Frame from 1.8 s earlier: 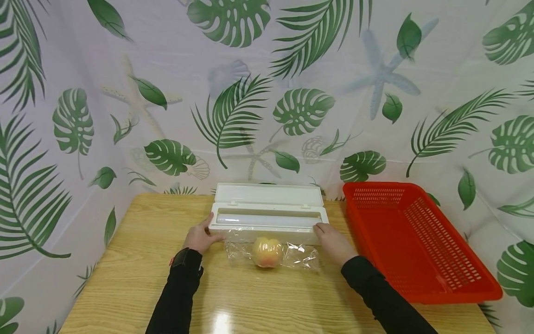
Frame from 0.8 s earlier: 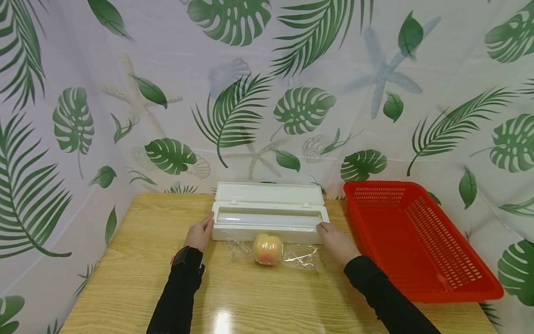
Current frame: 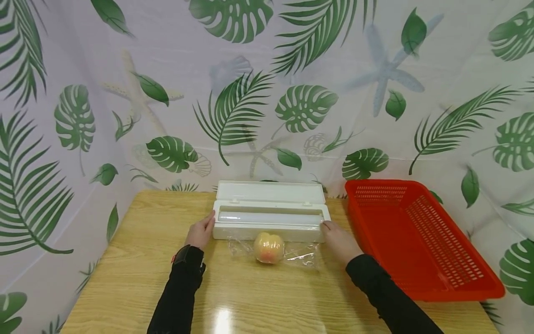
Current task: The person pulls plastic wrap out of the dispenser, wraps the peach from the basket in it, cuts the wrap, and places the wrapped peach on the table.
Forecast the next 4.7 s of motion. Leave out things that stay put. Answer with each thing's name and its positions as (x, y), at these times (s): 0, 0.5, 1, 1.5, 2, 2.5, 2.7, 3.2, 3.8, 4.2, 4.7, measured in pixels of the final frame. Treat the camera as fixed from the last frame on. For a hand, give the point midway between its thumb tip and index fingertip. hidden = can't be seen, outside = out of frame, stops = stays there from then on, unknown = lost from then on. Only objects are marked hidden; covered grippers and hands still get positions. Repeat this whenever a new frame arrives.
yellow-pink peach: (269, 248) (269, 248) (269, 248) (269, 248) (269, 248) (269, 248) (268, 250) (266, 250) (270, 257) (272, 259) (270, 261)
sheet of clear plastic wrap: (276, 250) (276, 250) (276, 250) (275, 249) (273, 247) (272, 249) (271, 250) (267, 252) (271, 256) (272, 258) (268, 260)
left hand: (227, 210) (226, 210) (227, 211) (247, 215) (269, 226) (268, 232) (268, 235) (268, 239) (276, 248) (278, 258) (271, 265)
right hand: (329, 224) (332, 225) (331, 226) (307, 224) (297, 227) (297, 232) (299, 235) (283, 232) (282, 246) (282, 246) (279, 254)

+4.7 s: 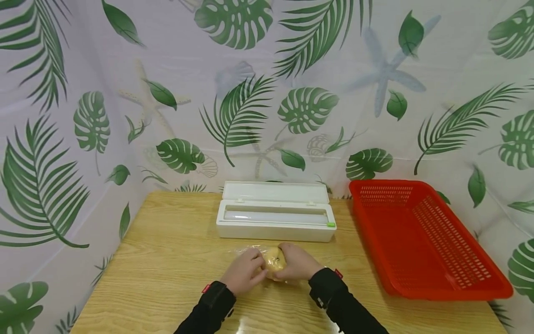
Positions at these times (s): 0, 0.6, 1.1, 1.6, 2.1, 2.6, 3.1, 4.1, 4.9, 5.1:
yellow-pink peach: (275, 260) (278, 233) (274, 233) (250, 225) (246, 227) (245, 229) (248, 232) (270, 232) (275, 238) (274, 239)
sheet of clear plastic wrap: (272, 258) (272, 230) (270, 229) (257, 227) (255, 228) (253, 230) (252, 232) (257, 231) stops
left hand: (274, 263) (275, 238) (279, 228) (258, 221) (253, 222) (252, 224) (255, 227) (279, 229) (280, 233) (281, 232)
right hand: (283, 253) (287, 228) (284, 226) (298, 226) (305, 226) (305, 230) (306, 233) (287, 235) (293, 222) (288, 224)

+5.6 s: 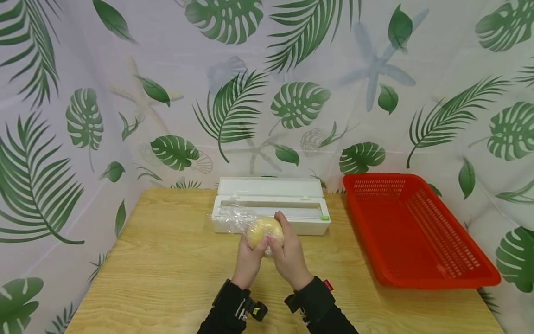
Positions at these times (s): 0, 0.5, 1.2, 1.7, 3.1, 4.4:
yellow-pink peach: (264, 234) (263, 239) (269, 243) (277, 224) (268, 226) (267, 224)
sheet of clear plastic wrap: (252, 226) (253, 226) (265, 233) (282, 218) (274, 219) (270, 215)
left hand: (275, 226) (275, 231) (270, 219) (274, 218) (269, 213) (257, 212)
right hand: (281, 218) (271, 231) (275, 227) (283, 215) (277, 219) (290, 221)

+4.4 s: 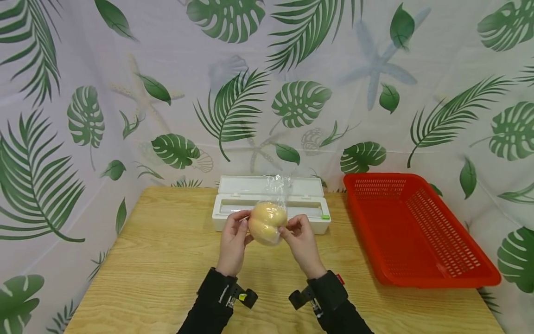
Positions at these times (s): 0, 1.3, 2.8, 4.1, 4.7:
yellow-pink peach: (268, 223) (261, 220) (251, 230) (261, 237) (263, 239)
sheet of clear plastic wrap: (271, 214) (275, 213) (269, 226) (267, 236) (266, 238)
left hand: (258, 211) (267, 213) (259, 220) (266, 227) (268, 229)
right hand: (290, 221) (285, 223) (313, 215) (297, 223) (289, 226)

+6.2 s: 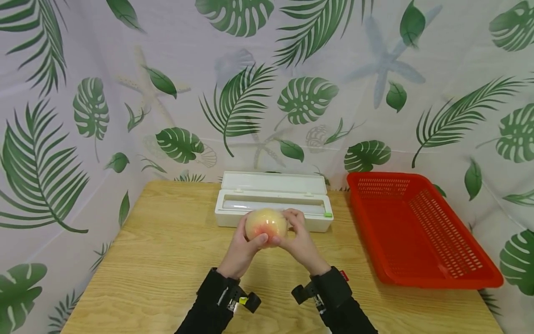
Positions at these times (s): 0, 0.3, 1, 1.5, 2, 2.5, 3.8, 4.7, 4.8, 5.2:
yellow-pink peach: (266, 227) (263, 225) (264, 228) (269, 233) (273, 237) (278, 236) (267, 235) (263, 226) stops
sheet of clear plastic wrap: (266, 227) (263, 225) (264, 228) (269, 233) (273, 237) (278, 236) (267, 235) (263, 226) stops
left hand: (273, 216) (272, 215) (274, 219) (277, 225) (281, 227) (281, 225) (274, 228) (270, 220) stops
right hand: (281, 217) (281, 216) (278, 213) (277, 221) (280, 221) (299, 206) (276, 228) (287, 217) (285, 219) (283, 220)

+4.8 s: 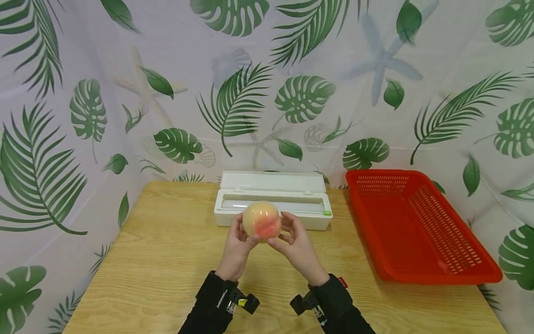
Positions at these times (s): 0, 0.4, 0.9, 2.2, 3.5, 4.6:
yellow-pink peach: (261, 222) (262, 224) (267, 234) (264, 236) (265, 241) (269, 234)
sheet of clear plastic wrap: (261, 222) (262, 224) (267, 234) (264, 236) (265, 241) (269, 234)
left hand: (265, 216) (268, 216) (276, 226) (273, 222) (268, 214) (268, 210)
right hand: (283, 218) (281, 219) (273, 229) (274, 218) (285, 219) (286, 220)

